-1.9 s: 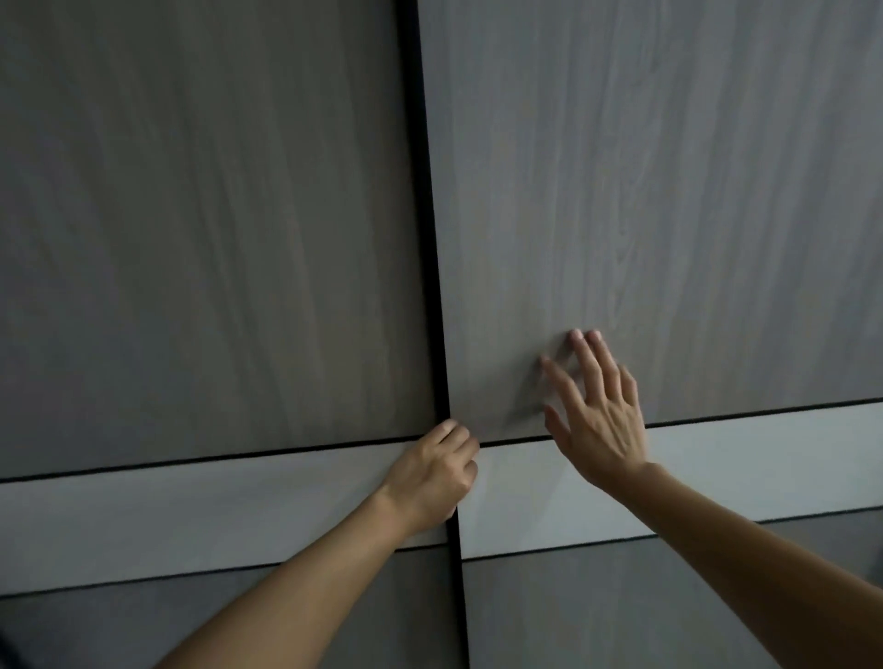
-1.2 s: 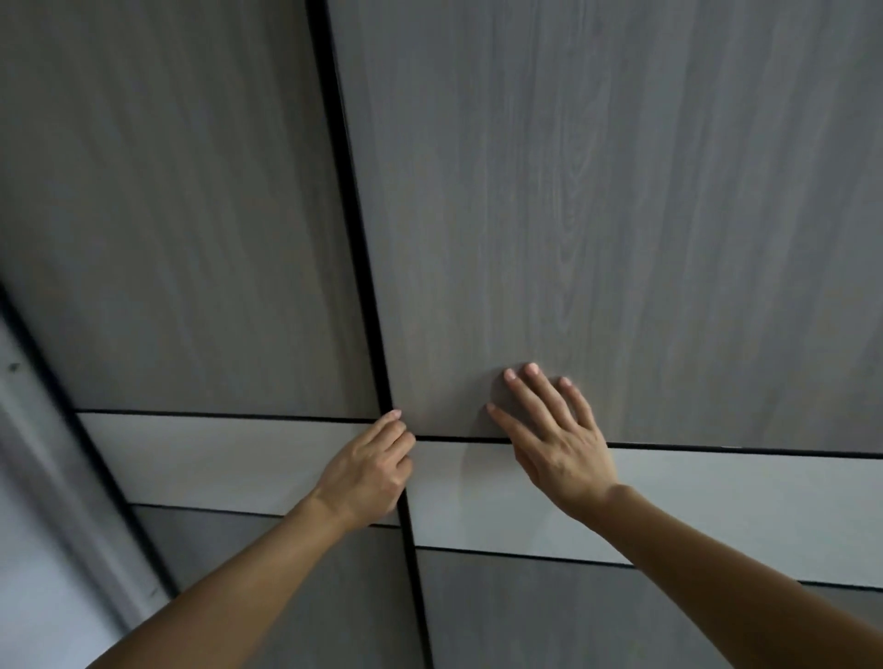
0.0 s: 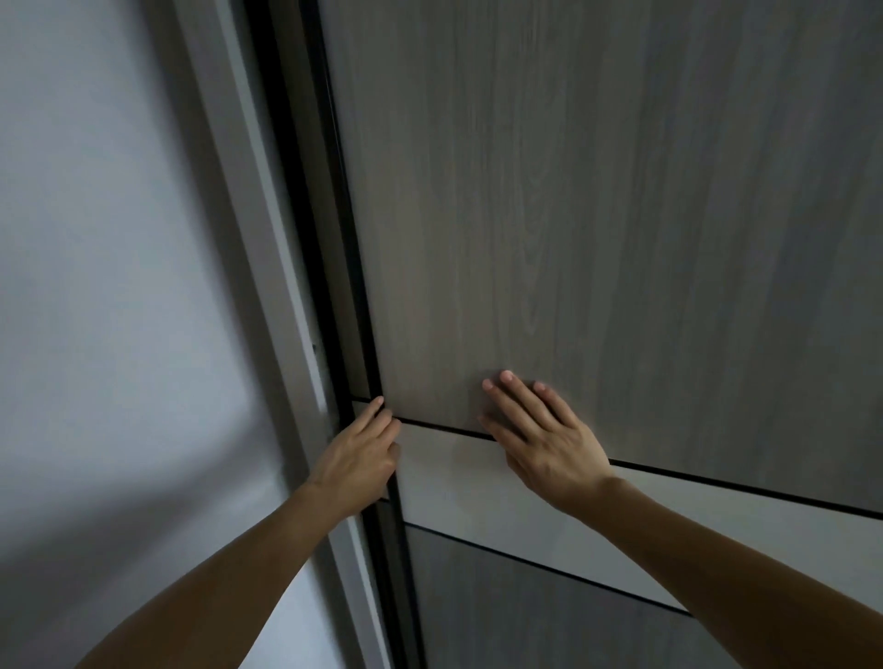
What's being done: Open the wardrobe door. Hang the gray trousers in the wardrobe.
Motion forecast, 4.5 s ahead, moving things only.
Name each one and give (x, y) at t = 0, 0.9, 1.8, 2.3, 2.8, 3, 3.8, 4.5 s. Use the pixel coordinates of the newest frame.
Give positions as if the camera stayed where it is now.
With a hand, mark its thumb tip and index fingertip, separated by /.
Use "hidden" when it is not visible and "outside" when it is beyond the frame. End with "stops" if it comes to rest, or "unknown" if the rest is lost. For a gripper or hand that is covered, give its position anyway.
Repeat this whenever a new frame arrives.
gray sliding wardrobe door with white band: (621, 345) outside stops
left hand: (374, 459)/(371, 454) (402, 485)/(408, 475) unknown
right hand: (514, 439)/(491, 410) (608, 549)/(596, 497) unknown

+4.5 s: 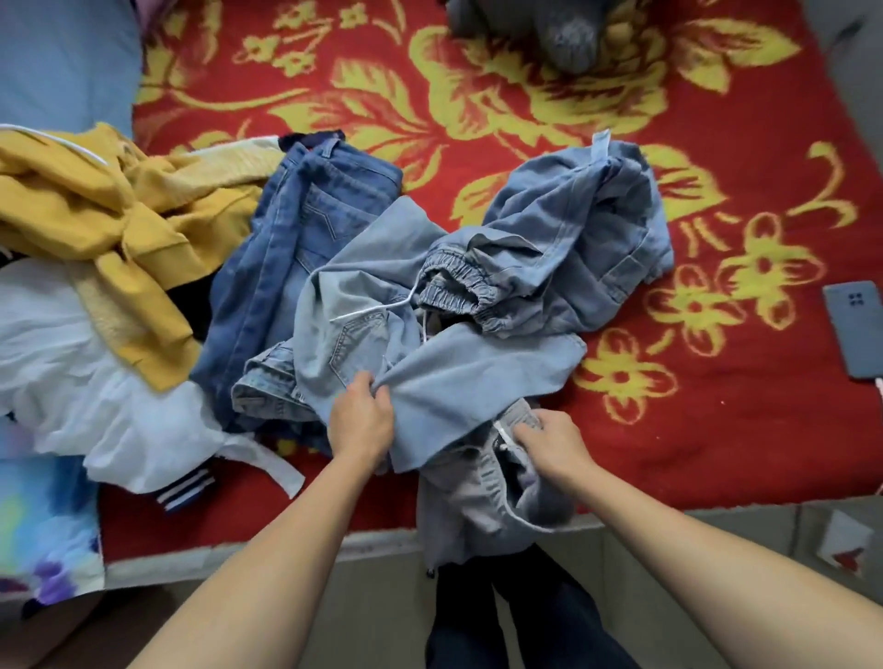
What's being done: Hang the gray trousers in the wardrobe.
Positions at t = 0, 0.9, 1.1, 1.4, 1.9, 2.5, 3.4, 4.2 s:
gray drawstring trousers: (483, 494) (603, 421) (616, 476) (671, 496) outside hidden hidden hidden
light blue jeans: (407, 352) (331, 349) (331, 349) (331, 349) (331, 349) (331, 349) hidden hidden
left hand: (379, 384)/(375, 399) (520, 324)/(491, 245) (473, 370)/(505, 310) (301, 321)/(319, 337) unknown
right hand: (520, 431)/(529, 445) outside unknown

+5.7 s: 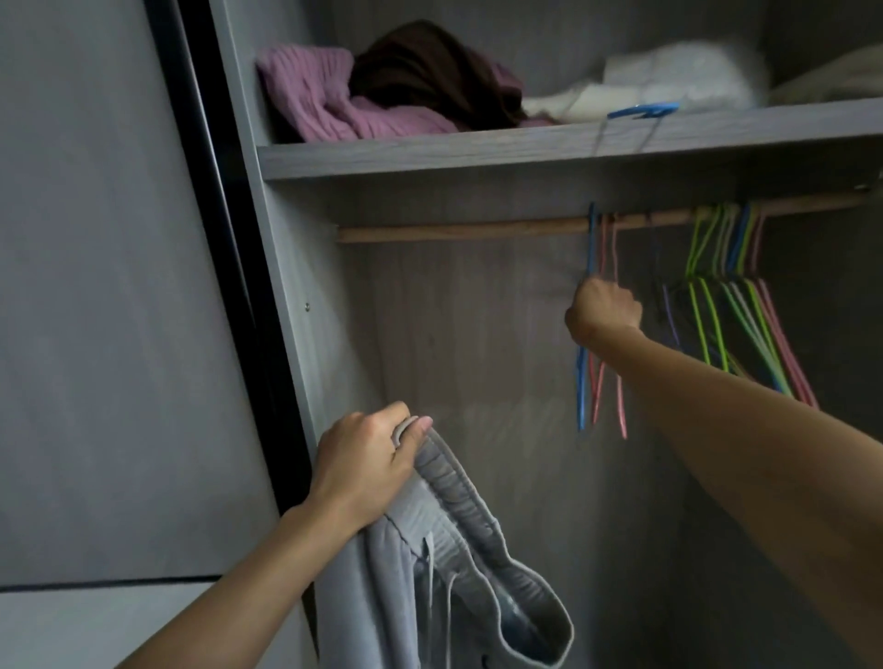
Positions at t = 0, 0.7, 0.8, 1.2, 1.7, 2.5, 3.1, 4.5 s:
gray drawstring trousers: (414, 579) (462, 668) outside outside outside outside outside outside
blue wire hanger: (586, 338) (561, 462) (572, 506) (657, 612) outside outside outside (471, 631)
left hand: (428, 418)/(393, 443) (441, 455)/(400, 487) (441, 477)/(392, 509) (386, 560)/(336, 618) (306, 589)/outside outside outside outside
right hand: (586, 310)/(592, 299) (567, 413)/(566, 396) (574, 425)/(582, 471) (648, 521)/(677, 555) (699, 595)/(685, 629) outside (534, 657)/outside (612, 662)/outside

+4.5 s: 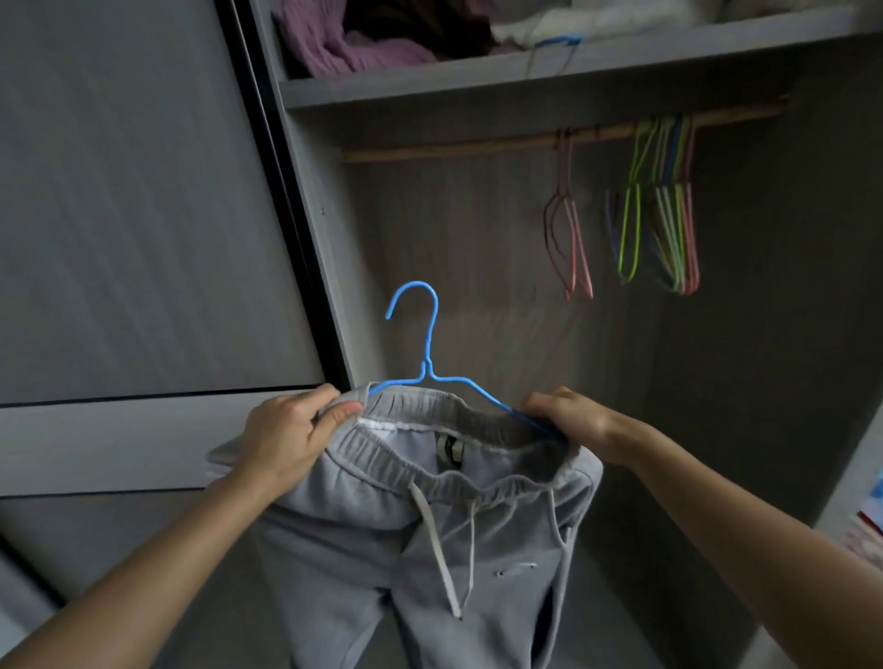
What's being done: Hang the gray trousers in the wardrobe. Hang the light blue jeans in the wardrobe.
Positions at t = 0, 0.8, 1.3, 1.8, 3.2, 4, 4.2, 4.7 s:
gray drawstring trousers: (428, 538) (489, 523) (579, 420) (435, 332) (400, 402) hidden hidden hidden
blue wire hanger: (428, 386) (465, 345) (510, 259) (407, 176) hidden hidden hidden hidden
left hand: (356, 399)/(330, 414) (354, 385)/(348, 392) (398, 329)/(393, 331) (318, 261)/(310, 265) (663, 448)/(647, 447) outside outside outside
right hand: (514, 411)/(521, 437) (525, 340)/(520, 351) (561, 261)/(542, 265) (433, 193)/(419, 187) (796, 494)/(794, 510) outside unknown

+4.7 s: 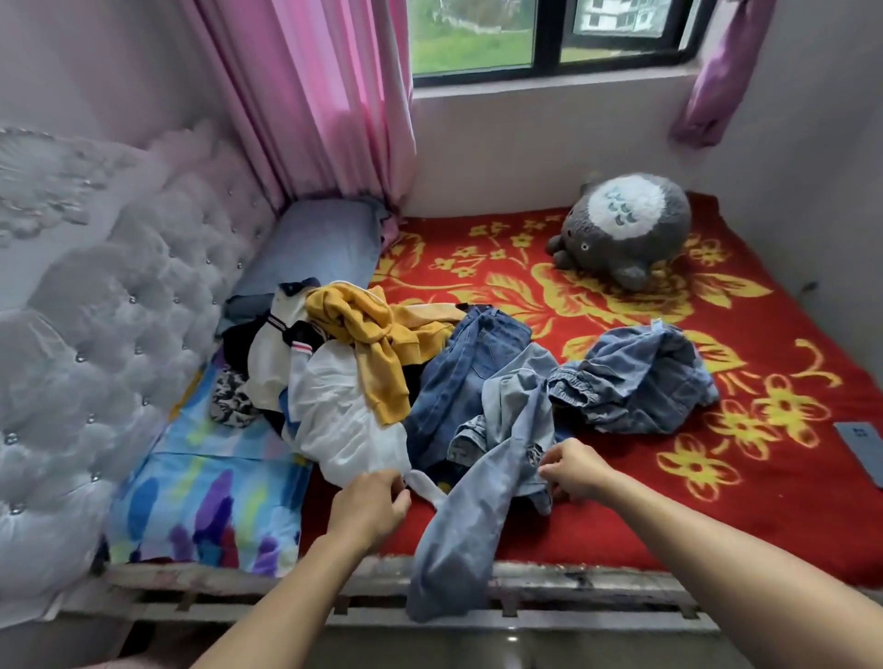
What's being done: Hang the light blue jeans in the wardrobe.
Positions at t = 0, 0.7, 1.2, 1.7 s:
light blue jeans: (497, 455) (497, 455) (504, 423) (498, 368)
left hand: (411, 485)/(403, 487) (463, 434)/(460, 412) (473, 413)/(475, 415) (465, 320)/(467, 319)
right hand: (546, 478)/(544, 485) (497, 418)/(498, 396) (511, 443)/(524, 407) (479, 408)/(489, 363)

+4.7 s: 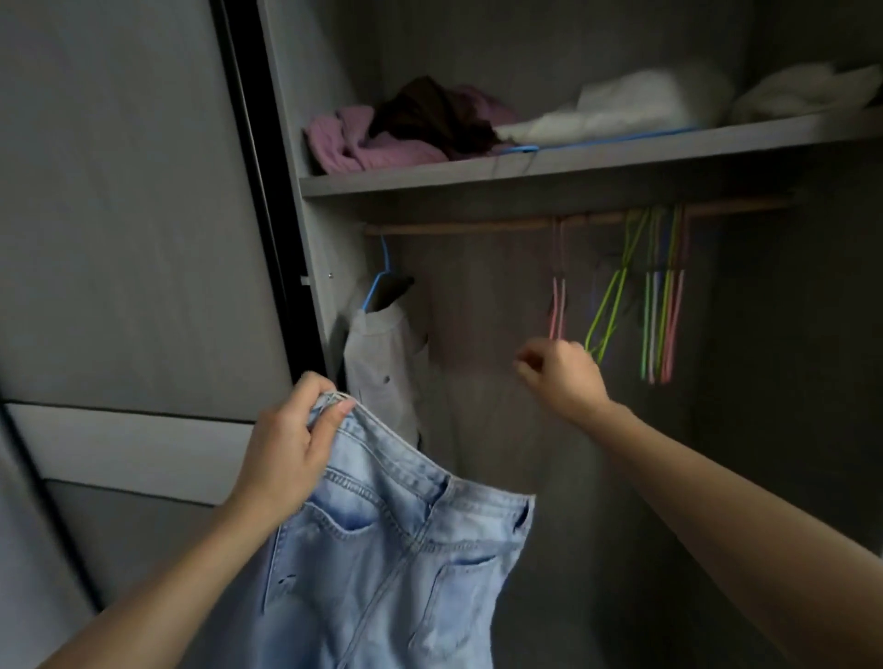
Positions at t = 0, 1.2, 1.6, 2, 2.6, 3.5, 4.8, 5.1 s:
light blue jeans: (386, 559) (307, 462) (297, 519) (300, 596) outside (293, 616) (355, 621) (335, 642)
pink hanger: (555, 303) (479, 361) (459, 490) (500, 551) (477, 640) (415, 458) (402, 501) (400, 491)
left hand: (349, 399)/(336, 409) (324, 368)/(321, 375) (335, 412)/(333, 416) (334, 471)/(328, 473) (382, 548)/(367, 544) (330, 458)/(310, 461) (317, 507)/(323, 492) (326, 492)/(310, 495)
right hand: (520, 366)/(517, 360) (493, 383)/(489, 379) (466, 416)/(461, 440) (494, 491)/(518, 533) (440, 584)/(469, 617) (433, 631)/(455, 562) (585, 552)/(586, 530) (503, 528)/(502, 507)

